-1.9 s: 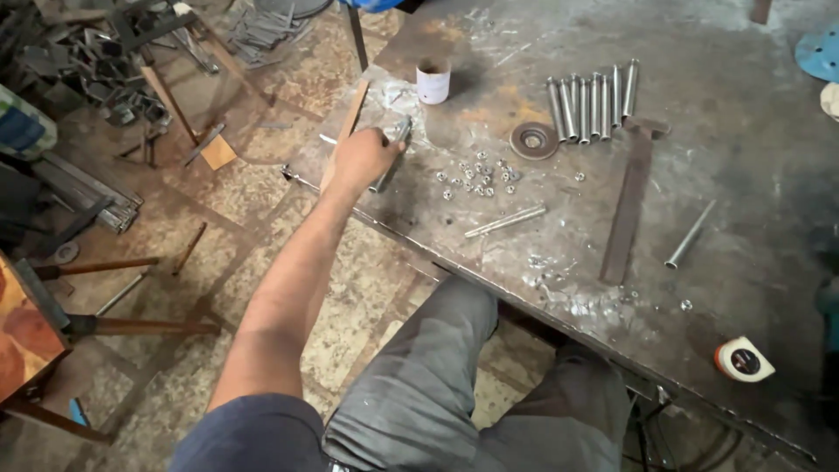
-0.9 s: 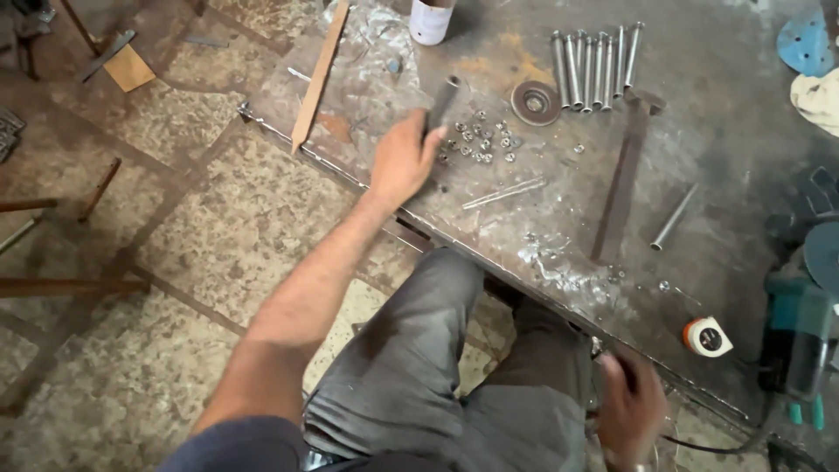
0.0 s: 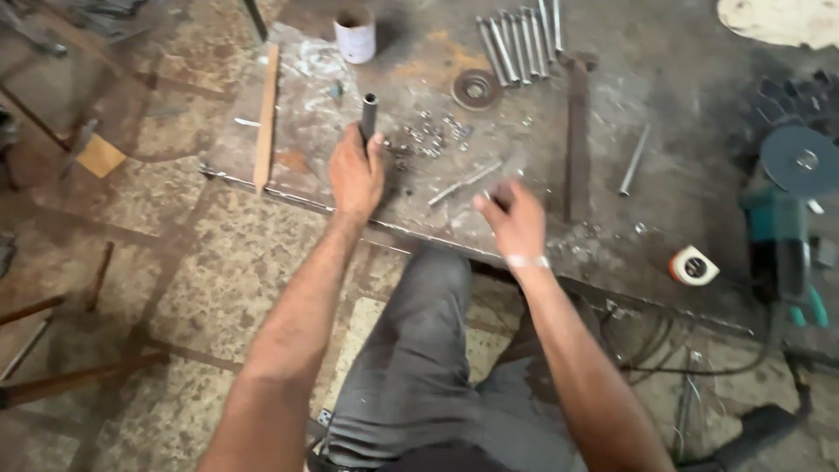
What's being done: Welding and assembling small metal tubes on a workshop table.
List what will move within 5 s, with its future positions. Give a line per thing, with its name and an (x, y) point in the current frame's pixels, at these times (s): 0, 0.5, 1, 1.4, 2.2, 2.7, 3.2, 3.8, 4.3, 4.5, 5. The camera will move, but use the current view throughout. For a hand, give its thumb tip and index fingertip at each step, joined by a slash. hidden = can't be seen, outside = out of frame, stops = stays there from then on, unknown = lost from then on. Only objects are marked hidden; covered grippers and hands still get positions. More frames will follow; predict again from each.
short steel tube: (368, 123) (550, 207) (568, 218) stops
left hand: (377, 136)/(364, 131) (557, 220)/(550, 198) (571, 229)/(564, 210) (574, 233)/(563, 217) (575, 233)/(564, 214) (575, 230)/(564, 214) (578, 211)/(594, 203) (575, 212)/(594, 201) (577, 211)/(597, 198) (577, 212)/(597, 202) (574, 204)/(597, 195)
right hand: (479, 204)/(492, 201) (613, 360)/(611, 345) (636, 289)/(646, 283) (600, 217)/(613, 204) (589, 218)/(601, 185) (589, 212)/(591, 189) (589, 217)/(582, 194) (585, 217)/(588, 195) (588, 221)/(588, 191) (588, 220)/(592, 195) (585, 217)/(585, 190)

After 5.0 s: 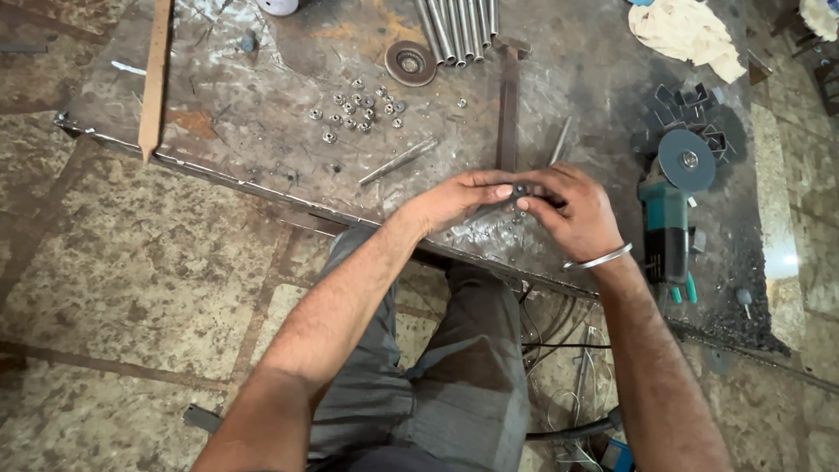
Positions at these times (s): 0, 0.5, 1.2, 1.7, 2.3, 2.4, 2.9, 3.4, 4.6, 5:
MIG welding torch: (739, 342) (739, 342) (739, 342) (739, 342) (739, 342) (739, 342) (739, 342) (682, 395) (711, 290) (699, 291)
left hand: (505, 192)/(524, 185) (505, 192)/(523, 187) (504, 192)/(520, 188) (507, 188)/(528, 170) (507, 186)/(529, 168) (506, 186)/(527, 167) (511, 192)/(516, 188) stops
right hand: (519, 205)/(520, 179) (516, 203)/(524, 177) (516, 207)/(523, 182) (515, 206)/(523, 179) (520, 208)/(527, 184) (519, 211)/(527, 187) (631, 362)/(648, 360) (612, 401)/(631, 410) (564, 351)/(552, 363) (561, 350)/(547, 356)

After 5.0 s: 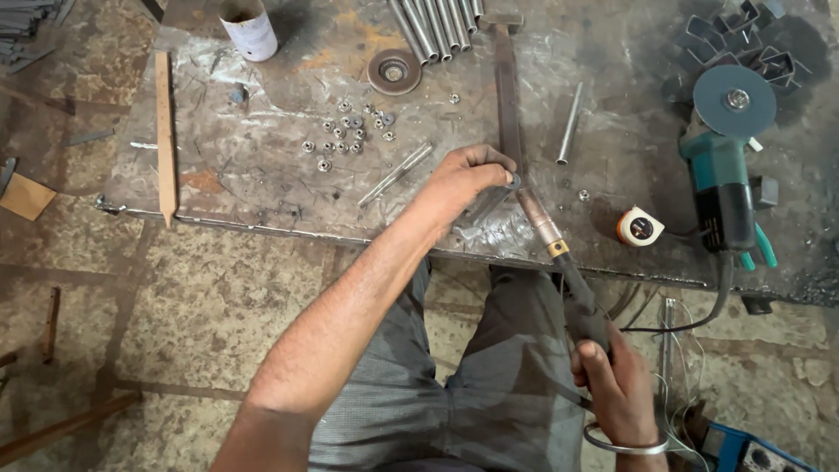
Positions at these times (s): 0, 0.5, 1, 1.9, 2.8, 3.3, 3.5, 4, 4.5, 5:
small round metal nut: (513, 181) (512, 183) (514, 180) (516, 176) (529, 194) stops
MIG welding torch: (578, 296) (571, 290) (581, 284) (644, 342) (585, 278) (555, 235) (555, 234) (546, 225) (539, 219) (536, 215)
left hand: (506, 176)/(512, 171) (505, 178)/(512, 173) (507, 176)/(512, 176) (504, 217)/(498, 178) (487, 209)/(482, 189) (485, 214)/(484, 192) (484, 217)/(483, 195) stops
right hand: (586, 337)/(578, 343) (581, 334)/(579, 346) (583, 339)/(577, 345) (635, 364)/(619, 357) (609, 345)/(593, 346) (578, 329)/(577, 335) (576, 332)/(578, 343) (570, 325)/(574, 333) (565, 318)/(568, 329) (563, 314)/(567, 320)

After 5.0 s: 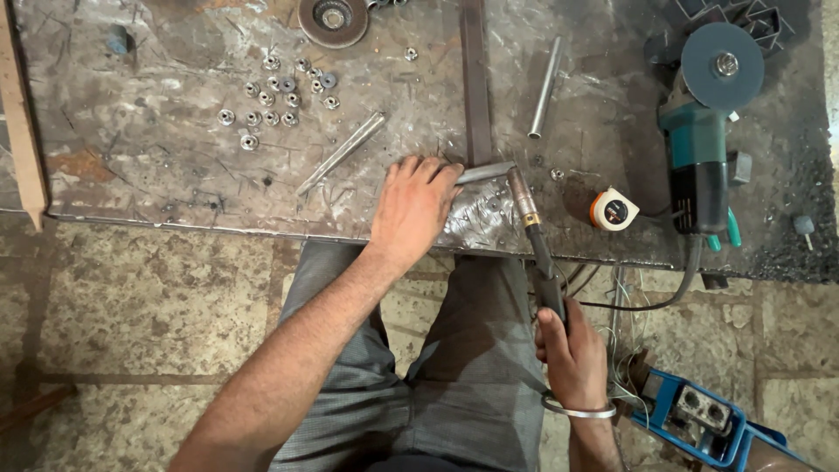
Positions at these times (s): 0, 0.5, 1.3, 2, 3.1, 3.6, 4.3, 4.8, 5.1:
MIG welding torch: (545, 270) (547, 272) (561, 276) (553, 269) (550, 269) (569, 273) (548, 266) stops
left hand: (458, 191)/(457, 166) (449, 195)/(456, 170) (458, 188)/(458, 162) (457, 190)/(456, 161) (454, 187)/(454, 159) (455, 187)/(453, 158) (456, 189)/(457, 161) (457, 189)/(455, 160) (441, 190)/(456, 159)
right hand: (544, 308)/(545, 305) (545, 308)/(545, 304) (558, 314)/(553, 316) (554, 307)/(552, 322) (551, 306)/(550, 319) (566, 310)/(559, 316) (548, 304)/(548, 317) (547, 306)/(546, 320) (546, 311)/(545, 310)

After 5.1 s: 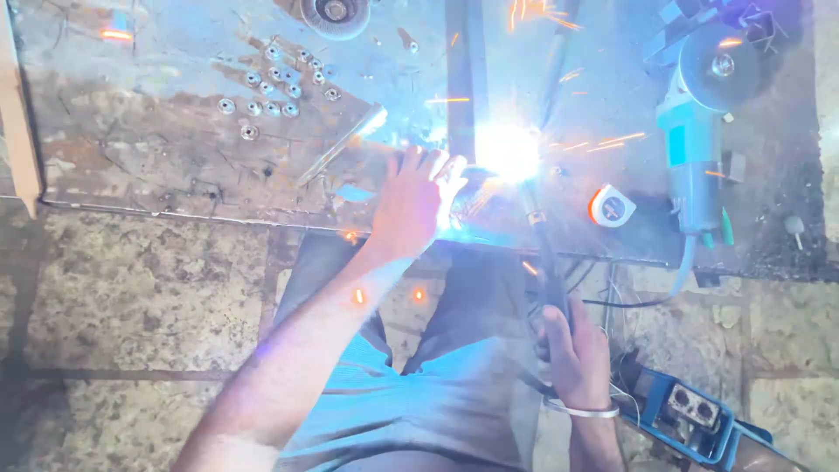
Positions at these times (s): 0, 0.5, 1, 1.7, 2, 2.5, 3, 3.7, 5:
left hand: (444, 189)/(459, 158) (447, 190)/(456, 159) (452, 189)/(453, 164) (446, 187)/(453, 163) (464, 185)/(457, 157) (462, 183)/(459, 156) (458, 185)/(458, 155) (458, 186)/(459, 158) (445, 189)/(456, 158)

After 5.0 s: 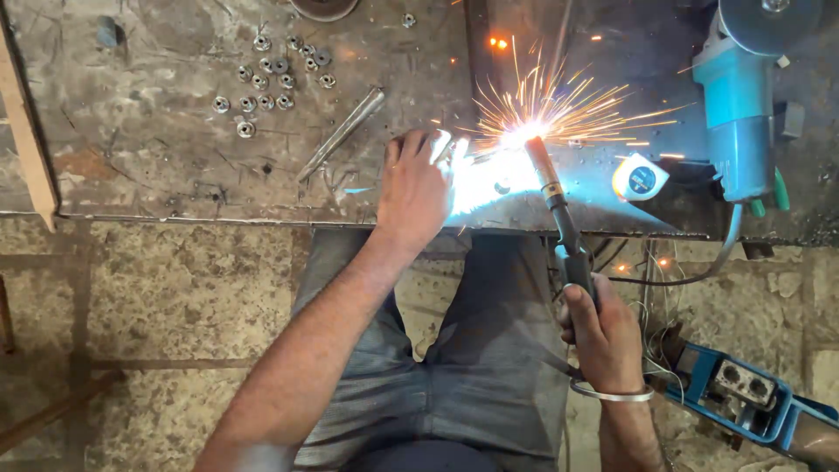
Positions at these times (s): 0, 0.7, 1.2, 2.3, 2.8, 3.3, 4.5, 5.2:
MIG welding torch: (570, 245) (572, 246) (572, 245) (580, 251) (583, 252) (574, 247) (592, 257) (571, 249)
left hand: (450, 172)/(461, 136) (445, 175)/(453, 140) (463, 166)/(458, 132) stops
right hand: (571, 284)/(569, 289) (569, 286)/(567, 291) (572, 286)/(565, 281) (581, 290)/(574, 302) (584, 289)/(577, 301) (578, 285)/(573, 300) (594, 298)/(585, 307) (576, 285)/(571, 298)

